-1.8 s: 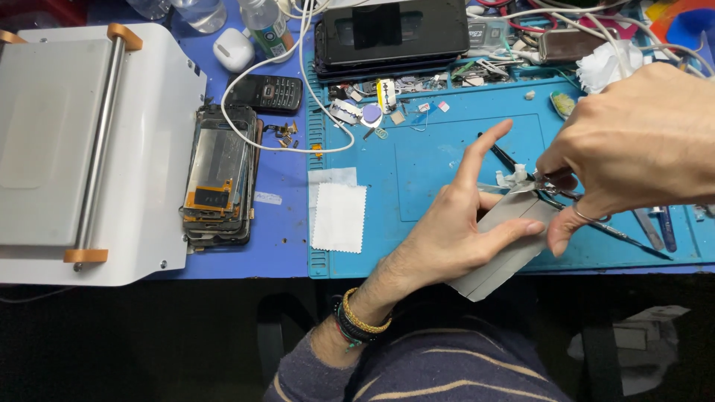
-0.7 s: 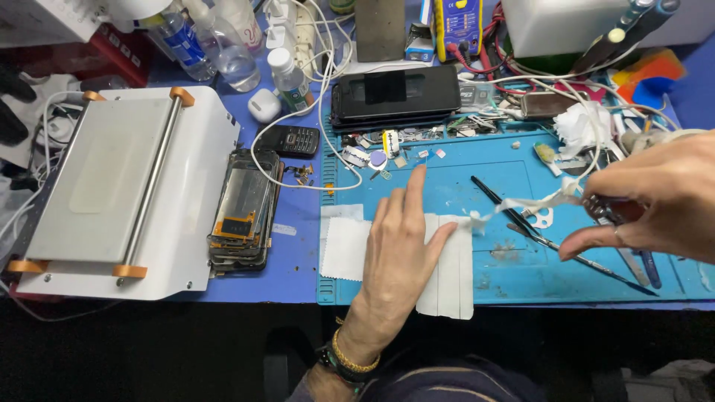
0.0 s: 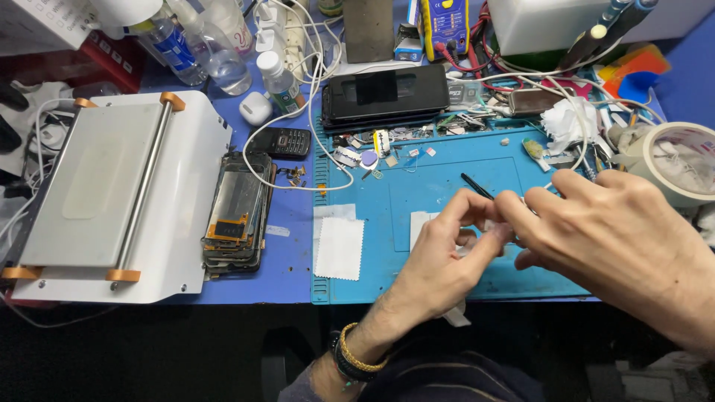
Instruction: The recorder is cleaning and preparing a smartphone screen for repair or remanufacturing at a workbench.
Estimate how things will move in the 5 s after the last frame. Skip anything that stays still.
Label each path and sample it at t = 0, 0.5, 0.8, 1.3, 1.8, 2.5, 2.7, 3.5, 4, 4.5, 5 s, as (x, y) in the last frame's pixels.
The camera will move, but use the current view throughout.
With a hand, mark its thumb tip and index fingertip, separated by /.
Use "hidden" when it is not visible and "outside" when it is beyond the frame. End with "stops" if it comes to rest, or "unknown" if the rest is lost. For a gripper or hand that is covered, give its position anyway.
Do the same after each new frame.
small steel scissors: (590, 208) (593, 208) (568, 215) (416, 292) (440, 253) (578, 203) stops
long thin offcut of masking tape: (460, 279) hidden hidden hidden (348, 290) (422, 245) (442, 238) (460, 220) (490, 220) (486, 273) (507, 277)
left hand: (506, 230)/(502, 216) (456, 205)/(463, 204) (445, 187)/(451, 182) (368, 198)/(376, 192) (272, 213)/(295, 205) (406, 212)/(416, 202) (414, 209)/(425, 205) (457, 217)/(500, 201) (491, 238)/(494, 185) (489, 286)/(494, 253) (497, 289)/(481, 215)
right hand: (525, 261)/(517, 198) (572, 234)/(572, 181) (553, 235)/(559, 186) (443, 278)/(422, 261) (467, 264)/(466, 196) (543, 202)/(556, 175) (454, 276)/(450, 229) (470, 220)/(473, 207) (516, 226)/(499, 214) (507, 272)/(503, 247) (529, 289)/(520, 264)

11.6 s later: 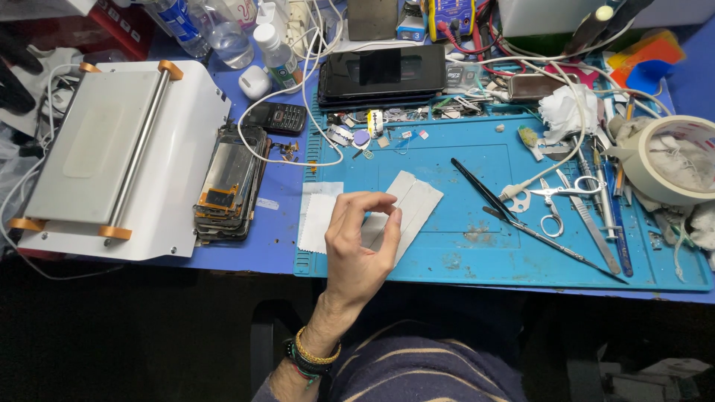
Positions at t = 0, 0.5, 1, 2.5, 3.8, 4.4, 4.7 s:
phone screen covered in masking tape: (407, 212) (407, 212) (407, 212) (401, 222) (423, 193) (426, 197) (425, 201)
left hand: (395, 213)/(390, 200) (396, 216)/(390, 203) (396, 211)/(388, 200) (410, 228)/(390, 192) (417, 179)/(420, 171) (410, 185)/(408, 214) (413, 189)/(415, 215)

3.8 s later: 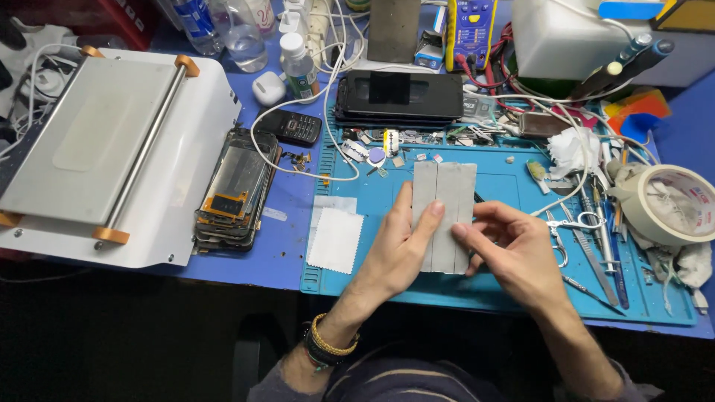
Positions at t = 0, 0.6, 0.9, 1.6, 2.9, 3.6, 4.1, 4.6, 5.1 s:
phone screen covered in masking tape: (444, 218) (448, 223) (448, 226) (450, 242) (424, 231) stops
roll of masking tape: (671, 204) (671, 204) (671, 204) (671, 204) (558, 225) (574, 240) (569, 234) (685, 180) (651, 198)
small square piece of masking tape: hidden hidden hidden hidden hidden (525, 239) (523, 226) (469, 211) (471, 215)
left hand: (438, 204)/(437, 195) (428, 209)/(422, 238) (431, 213)/(429, 239) (451, 227)/(438, 192) (526, 247)/(523, 204) (517, 240)/(514, 224) (525, 240)/(514, 236) (464, 207)/(450, 203) (468, 215)/(461, 216)
right hand: (459, 232)/(458, 218) (474, 229)/(471, 239) (473, 226)/(468, 220) (477, 247)/(476, 227) (533, 271)/(547, 243) (529, 258)/(536, 216) (530, 246)/(536, 233) (623, 204)/(632, 166) (605, 203)/(635, 171)

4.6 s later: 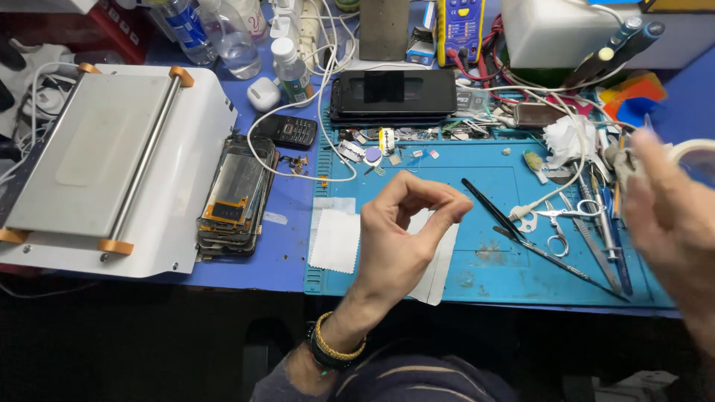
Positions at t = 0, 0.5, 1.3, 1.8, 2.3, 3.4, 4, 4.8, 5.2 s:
phone screen covered in masking tape: (432, 257) (432, 257) (432, 257) (438, 241) (399, 213) (484, 224) (480, 227) stops
roll of masking tape: (687, 168) (652, 187) (663, 195) stops
small square piece of masking tape: (465, 208) (467, 212) (485, 232) (519, 239) (516, 237) (549, 153) (479, 220) (478, 207) (479, 207)
left hand: (460, 204)/(445, 200) (464, 212)/(458, 213) (484, 223)/(474, 215) (460, 258)/(430, 193) (396, 220)/(393, 205) (454, 196)/(468, 184) (472, 216)/(470, 183) (477, 222)/(477, 188) (481, 227)/(478, 188)
right hand: (624, 194)/(632, 155) (605, 194)/(635, 160) (494, 239)/(507, 234) (521, 243)/(536, 238) (516, 246)/(530, 232) (513, 216)/(564, 162) (494, 214)/(497, 208) (490, 201)/(493, 190) (486, 202)/(492, 190)

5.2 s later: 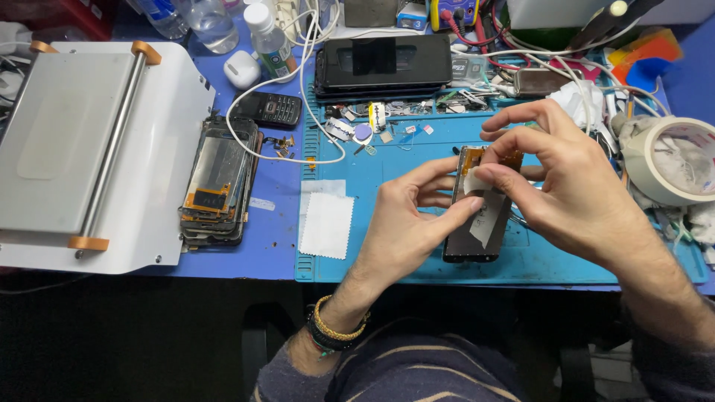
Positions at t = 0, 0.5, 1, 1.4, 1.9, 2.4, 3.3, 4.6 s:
phone screen covered in masking tape: (478, 207) (479, 207) (478, 208) (474, 208) (489, 208) (491, 209) (497, 206) (492, 201)
left hand: (478, 202)/(476, 160) (491, 211)/(480, 162) (467, 172)/(468, 172) (463, 170)/(461, 175) (476, 176)/(470, 180) (472, 174)/(471, 164) (468, 195)/(471, 148) (450, 174)/(461, 143)
right hand: (484, 174)/(490, 162) (483, 176)/(491, 163) (480, 180)/(489, 170) (484, 180)/(501, 169) (494, 186)/(520, 136) (486, 187)/(494, 137) (482, 177)/(517, 123) (510, 164)/(526, 113)

